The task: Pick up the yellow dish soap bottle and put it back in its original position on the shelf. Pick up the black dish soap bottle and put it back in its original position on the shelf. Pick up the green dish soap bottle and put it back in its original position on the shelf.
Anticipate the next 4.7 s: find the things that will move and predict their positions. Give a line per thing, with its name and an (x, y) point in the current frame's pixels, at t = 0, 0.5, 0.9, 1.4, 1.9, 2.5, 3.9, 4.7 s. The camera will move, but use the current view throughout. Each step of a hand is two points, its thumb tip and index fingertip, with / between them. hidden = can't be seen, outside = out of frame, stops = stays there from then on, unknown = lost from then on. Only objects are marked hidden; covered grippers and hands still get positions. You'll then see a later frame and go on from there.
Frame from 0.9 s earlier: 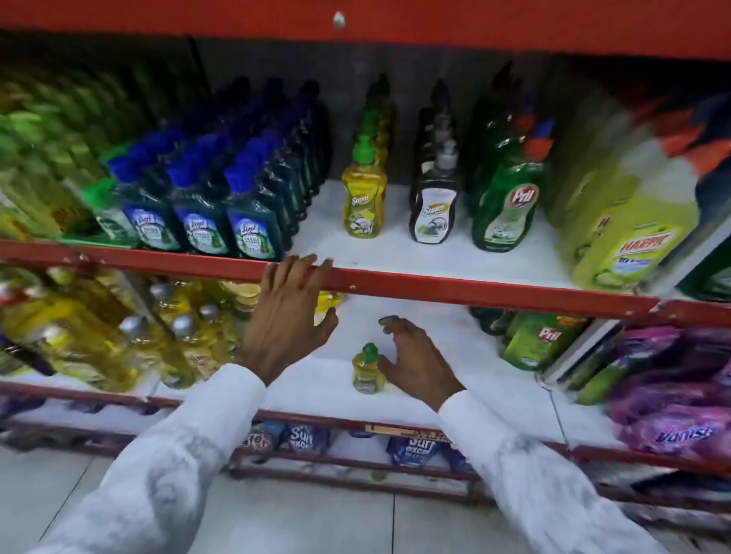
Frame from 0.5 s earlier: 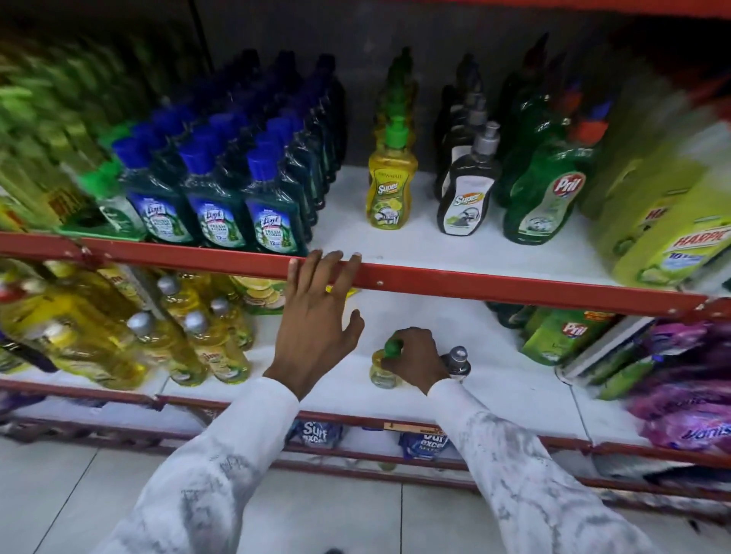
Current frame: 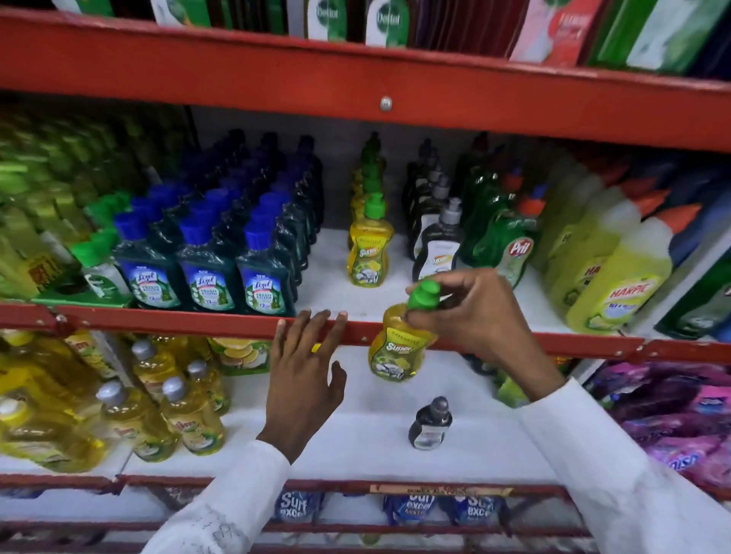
yellow dish soap bottle with green cap: (401, 337) (365, 275) stops
black dish soap bottle with grey cap: (431, 425) (431, 425) (431, 425) (431, 425) (435, 427) (508, 334) (453, 280) (453, 280)
green Pril dish soap bottle: (701, 306) (701, 306) (701, 306) (701, 306) (701, 306) (701, 306) outside outside
left hand: (336, 367)/(339, 315) (338, 367)/(344, 317) (368, 366)/(360, 323) (411, 372)/(414, 319) (412, 376)/(415, 319) (414, 370)/(417, 321) (518, 383)/(508, 331) (494, 379)/(506, 326)
right hand: (405, 318)/(410, 296) (352, 250)/(367, 228) (363, 253)/(379, 215) (476, 384)/(472, 359) (442, 420)/(437, 404) (510, 306)/(520, 278) (707, 311)/outside (724, 287)/outside

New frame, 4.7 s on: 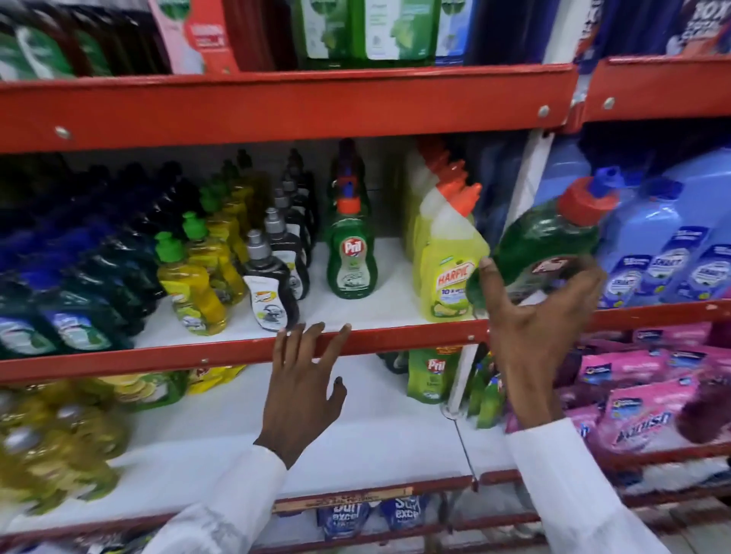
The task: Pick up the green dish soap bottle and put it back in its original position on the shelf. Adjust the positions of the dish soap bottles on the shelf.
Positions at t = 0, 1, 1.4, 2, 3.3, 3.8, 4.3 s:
yellow dish soap bottle with green cap: (191, 290) (191, 290) (191, 290) (191, 290) (191, 290) (200, 292) (206, 292)
green Pril dish soap bottle: (544, 249) (357, 275) stops
left hand: (337, 380)/(343, 325) (342, 317)/(334, 289) (345, 307)/(333, 285) (237, 310)/(238, 290) (210, 315)/(212, 305) (191, 320)/(191, 298) (199, 321)/(192, 295)
right hand: (489, 260)/(562, 257) (383, 306)/(394, 280) (376, 309)/(383, 288) (326, 310)/(323, 292) (290, 297)/(297, 283) (214, 316)/(210, 300) (221, 313)/(214, 296)

